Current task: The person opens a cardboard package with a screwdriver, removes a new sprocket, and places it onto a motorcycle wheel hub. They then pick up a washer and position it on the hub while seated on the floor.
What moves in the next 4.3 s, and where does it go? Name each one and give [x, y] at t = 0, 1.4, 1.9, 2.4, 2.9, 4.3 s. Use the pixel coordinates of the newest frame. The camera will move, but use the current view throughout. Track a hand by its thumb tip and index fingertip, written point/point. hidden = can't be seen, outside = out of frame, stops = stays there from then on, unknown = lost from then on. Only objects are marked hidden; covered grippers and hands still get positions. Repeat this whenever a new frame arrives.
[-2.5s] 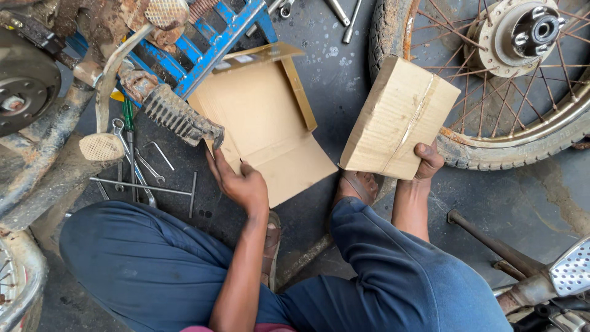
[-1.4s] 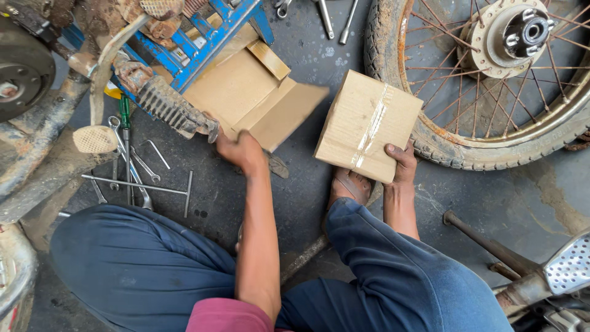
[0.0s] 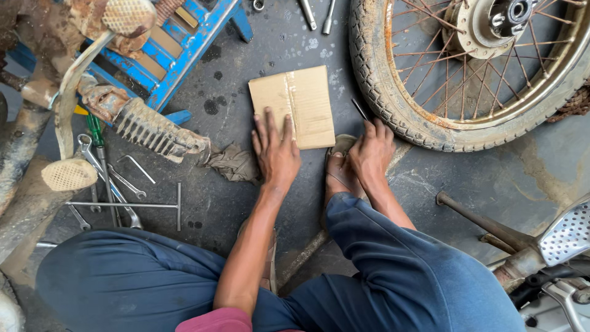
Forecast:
small red-handled screwdriver: [362, 113] [297, 91] [298, 103] [302, 123] [307, 150] [298, 86]
left hand: [293, 142]/[284, 114] [300, 146]/[301, 118] [296, 145]/[286, 116] stops
right hand: [359, 135]/[365, 120] [300, 117]/[303, 91] [304, 136]/[305, 104] [308, 149]/[307, 122] [314, 173]/[313, 149] [305, 104]/[301, 88]

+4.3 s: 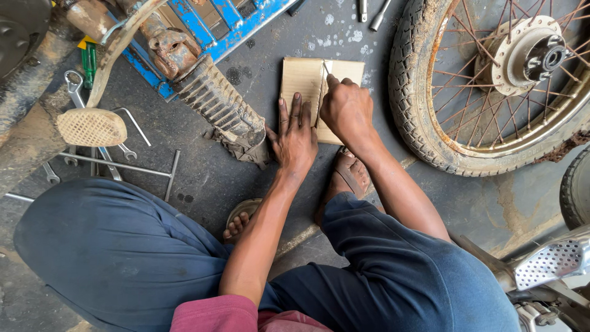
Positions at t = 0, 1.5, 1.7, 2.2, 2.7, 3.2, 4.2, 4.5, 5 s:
taped cardboard package: [321, 99] [323, 96] [323, 96] [321, 100] [322, 98] [323, 93] [321, 92] [302, 105] [303, 121]
small red-handled screwdriver: [328, 75] [326, 82] [326, 80] [360, 56] [327, 85] [324, 76] [323, 91] [315, 108] [362, 89]
white packet with red print: hidden hidden hidden hidden hidden hidden [325, 100] [312, 111] [317, 112]
left hand: [310, 130]/[306, 103] [314, 124]/[308, 97] [312, 124]/[307, 97] [314, 125]/[307, 96] [320, 121]/[306, 95] [315, 112]/[310, 85] [312, 98]/[312, 79] [298, 103]/[303, 83] [308, 118]/[303, 92]
right hand: [331, 95]/[329, 77] [321, 113]/[331, 83] [323, 110]/[329, 83] [350, 80]/[358, 57] [323, 97]/[343, 80] [318, 96]/[336, 85] [331, 115]/[341, 95] [316, 130]/[326, 113] [354, 107]/[358, 107]

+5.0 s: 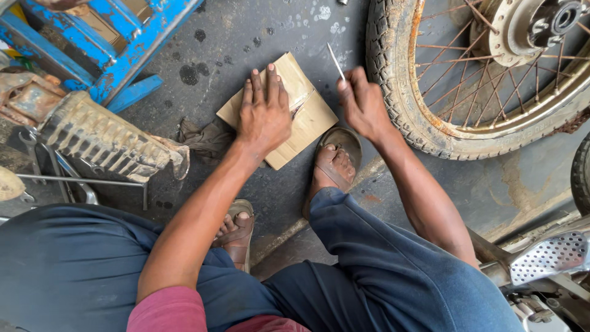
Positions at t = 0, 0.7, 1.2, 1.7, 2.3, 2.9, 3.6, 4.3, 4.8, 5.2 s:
taped cardboard package: [279, 111] [278, 111] [281, 108] [285, 91] [262, 74] [260, 75] [268, 74] [253, 82] [253, 86] [259, 85]
small red-handled screwdriver: [339, 70] [329, 81] [280, 141] [301, 127] [325, 112] [305, 126] [330, 113] [337, 93] [343, 77] [343, 77]
white packet with red print: [291, 101] [297, 103] [292, 98] [286, 92] [252, 80] [264, 96] [264, 96] [264, 96] [264, 100] [268, 104]
left hand: [285, 107]/[276, 78] [285, 96]/[275, 76] [261, 131]/[240, 83] [276, 118]/[233, 90] [282, 126]/[283, 98] [276, 126]/[279, 113] [280, 146]/[275, 140] [257, 127]/[229, 109] [249, 97]/[205, 69] [258, 87]/[236, 75]
right hand: [332, 91]/[337, 90] [341, 94]/[335, 82] [293, 146]/[277, 130] [298, 156]/[288, 121] [333, 128]/[329, 111] [312, 137]/[310, 126] [329, 125]/[338, 121] [296, 92]/[297, 44] [294, 96]/[287, 49] [290, 85]/[289, 46]

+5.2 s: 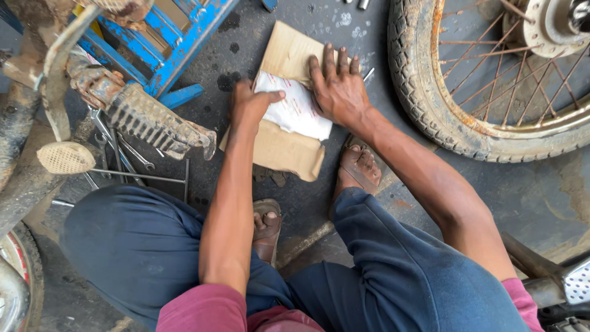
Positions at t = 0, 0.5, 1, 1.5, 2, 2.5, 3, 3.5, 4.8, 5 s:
taped cardboard package: [288, 92] [318, 108] [317, 107] [317, 102] [312, 99] [328, 99] [337, 104] [342, 104] [345, 100] [346, 130]
small red-handled screwdriver: [368, 76] [368, 76] [368, 76] [368, 76] [368, 76] [368, 76] [383, 83] [340, 121] [344, 119] [382, 108]
white packet with red print: [293, 107] [308, 126] [316, 122] [318, 118] [311, 119] [323, 123] [329, 126] [332, 128] hidden hidden
left hand: [286, 94]/[266, 85] [309, 123]/[283, 112] [318, 123]/[293, 110] [320, 125]/[298, 111] [312, 123]/[289, 112] [319, 128]/[300, 113] [328, 133]/[314, 111] [332, 138]/[319, 113] [338, 137]/[329, 121] [365, 148]/[361, 138]
right hand: [317, 91]/[315, 54] [301, 101]/[285, 82] [320, 95]/[303, 83] [322, 91]/[315, 82] [336, 97]/[333, 81] [363, 97]/[371, 90] [374, 92]/[371, 89] [366, 145]/[346, 119] [350, 120]/[350, 119] [357, 108]/[365, 110]

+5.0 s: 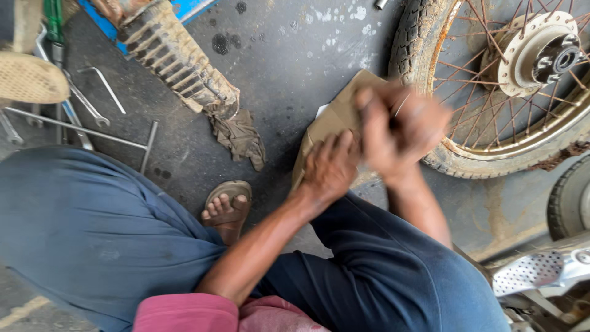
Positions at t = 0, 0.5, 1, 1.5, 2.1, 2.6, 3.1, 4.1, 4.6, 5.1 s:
taped cardboard package: [336, 124] [356, 106] [356, 101] [304, 80] [297, 78] [293, 76] [306, 84] [306, 82] [309, 78] [306, 89]
small red-handled screwdriver: [400, 106] [362, 133] [385, 139] [368, 102] [354, 117] [351, 105] [384, 120] [377, 117] [390, 104] [407, 104]
white packet with red print: hidden hidden hidden [310, 102] [288, 94] [294, 99] [319, 112] [318, 109] [320, 104] [313, 108]
left hand: [350, 145]/[350, 134] [338, 145]/[338, 117] [329, 135]/[326, 110] [300, 96]/[302, 58] [331, 104]/[338, 92] [335, 81]/[349, 73] [325, 70]/[350, 67] [315, 66]/[346, 59] [312, 67]/[338, 57] [308, 81]/[319, 41]
right hand: [372, 102]/[378, 105] [357, 129]/[365, 121] [384, 115]/[395, 110] [356, 110]/[358, 102] [324, 118]/[333, 112] [314, 107]/[322, 99] [344, 125]/[334, 138] [329, 111]/[314, 128] [340, 103]/[333, 115] [349, 106]/[355, 121]

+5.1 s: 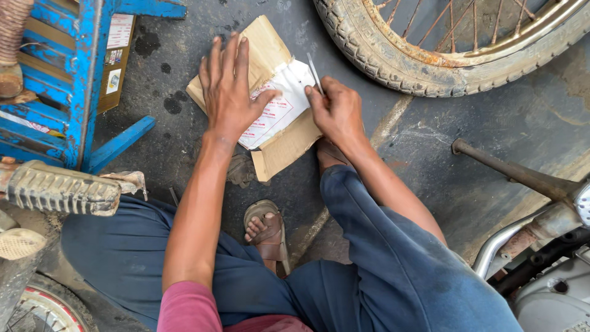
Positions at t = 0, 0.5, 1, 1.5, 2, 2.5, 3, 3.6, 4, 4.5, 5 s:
taped cardboard package: [258, 97] [236, 73] [249, 91] [253, 92] [252, 93] [248, 95] [241, 117] [241, 117] [241, 117] [226, 130] [221, 126]
small red-handled screwdriver: [315, 77] [359, 94] stops
white packet with red print: [275, 109] [256, 97] [252, 95] [252, 102] [244, 104] [260, 97] [349, 88] [303, 102] [256, 111] [251, 113] [227, 104]
white sprocket packet with blue print: [300, 76] [300, 76] [300, 76] [300, 76] [300, 76] [300, 76] [258, 88] [211, 177] [193, 223] [178, 224] [186, 221]
left hand: [261, 84]/[244, 45] [187, 25]/[171, 2] [232, 92]/[201, 63] [273, 148]/[228, 95] [249, 134]/[218, 110] [223, 124]/[221, 109] [260, 90]/[206, 61] [200, 182]/[186, 166] [175, 233]/[162, 206] [167, 231]/[149, 204] [171, 227]/[155, 202]
right hand: [308, 86]/[323, 97] [296, 125]/[304, 111] [278, 116]/[288, 77] [271, 131]/[270, 120] [248, 124]/[249, 98] [285, 104]/[279, 89] [356, 99]/[359, 76] [322, 113]/[315, 96] [271, 109]/[264, 92] [269, 139]/[286, 77] [264, 106]/[264, 74]

